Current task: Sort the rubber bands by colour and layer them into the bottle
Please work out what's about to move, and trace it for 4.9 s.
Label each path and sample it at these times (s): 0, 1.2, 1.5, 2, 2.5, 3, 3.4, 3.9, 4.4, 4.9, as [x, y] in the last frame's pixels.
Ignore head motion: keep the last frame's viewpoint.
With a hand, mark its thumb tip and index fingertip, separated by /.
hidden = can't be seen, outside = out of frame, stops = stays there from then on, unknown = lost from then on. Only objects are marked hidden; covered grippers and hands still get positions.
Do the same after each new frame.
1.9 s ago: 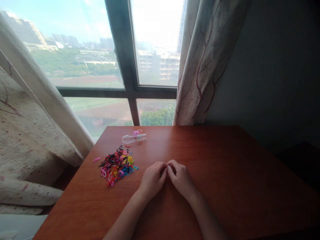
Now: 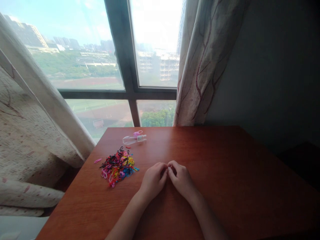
pile of multicoloured rubber bands: [118, 167] [118, 167] [118, 167] [120, 166] [137, 164] [155, 169] [160, 177] [160, 180] [161, 183] [160, 187]
left hand: [166, 171]/[170, 172] [165, 172]/[169, 172] [154, 164]/[158, 163] [118, 156]/[116, 149] [141, 169]/[141, 155] [173, 183]/[176, 163] [152, 175]/[154, 160] [160, 190]/[164, 176] [131, 154]/[130, 148] [144, 166]/[146, 162]
right hand: [170, 169]/[167, 170] [170, 171]/[167, 171] [169, 171]/[166, 172] [168, 171]/[165, 173] [168, 170]/[165, 173] [176, 164]/[172, 163] [175, 162]/[172, 159] [165, 181]/[158, 174] [153, 158]/[151, 151] [147, 164]/[145, 163]

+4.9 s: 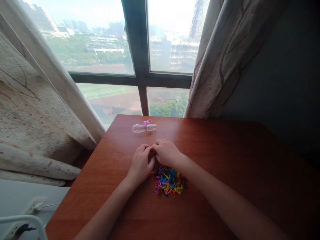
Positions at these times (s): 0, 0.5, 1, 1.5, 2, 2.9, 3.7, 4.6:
pile of multicoloured rubber bands: [169, 177] [175, 178] [174, 175] [172, 178] [173, 175] [175, 175] [170, 177] [172, 178]
left hand: [153, 156]/[155, 151] [167, 184]/[175, 169] [168, 166]/[173, 158] [160, 148]/[162, 147] [151, 168]/[150, 160] [162, 173]/[163, 163] [153, 163]/[159, 157] [161, 174]/[166, 166]
right hand: [156, 154]/[154, 152] [185, 181]/[171, 166] [183, 162]/[176, 151] [162, 149]/[160, 145] [199, 163]/[192, 155] [190, 158]/[184, 151] [181, 152]/[174, 150] [188, 167]/[181, 167]

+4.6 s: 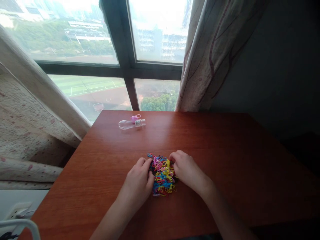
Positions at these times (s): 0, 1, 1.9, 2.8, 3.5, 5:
small clear plastic bottle: [131, 124] [131, 124] [147, 144] [155, 133] [160, 136] [162, 137]
pink bottle cap with ring: [135, 117] [135, 117] hidden [177, 138] [170, 130] [170, 130]
left hand: [150, 171]/[155, 163] [143, 175]/[149, 170] [144, 150]/[147, 140] [153, 141]/[153, 129] [153, 142]/[157, 128] [159, 183]/[168, 174]
right hand: [178, 162]/[171, 162] [182, 168]/[174, 169] [133, 115]/[134, 111] [178, 143]/[174, 135] [176, 134]/[170, 124] [175, 184]/[169, 170]

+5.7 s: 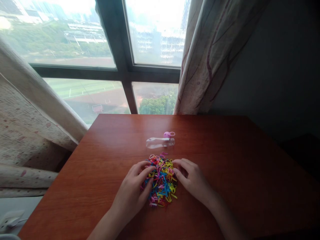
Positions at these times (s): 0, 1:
left hand: [151, 179]/[156, 169] [146, 159]/[151, 156]
right hand: [175, 170]/[171, 165] [169, 158]/[164, 158]

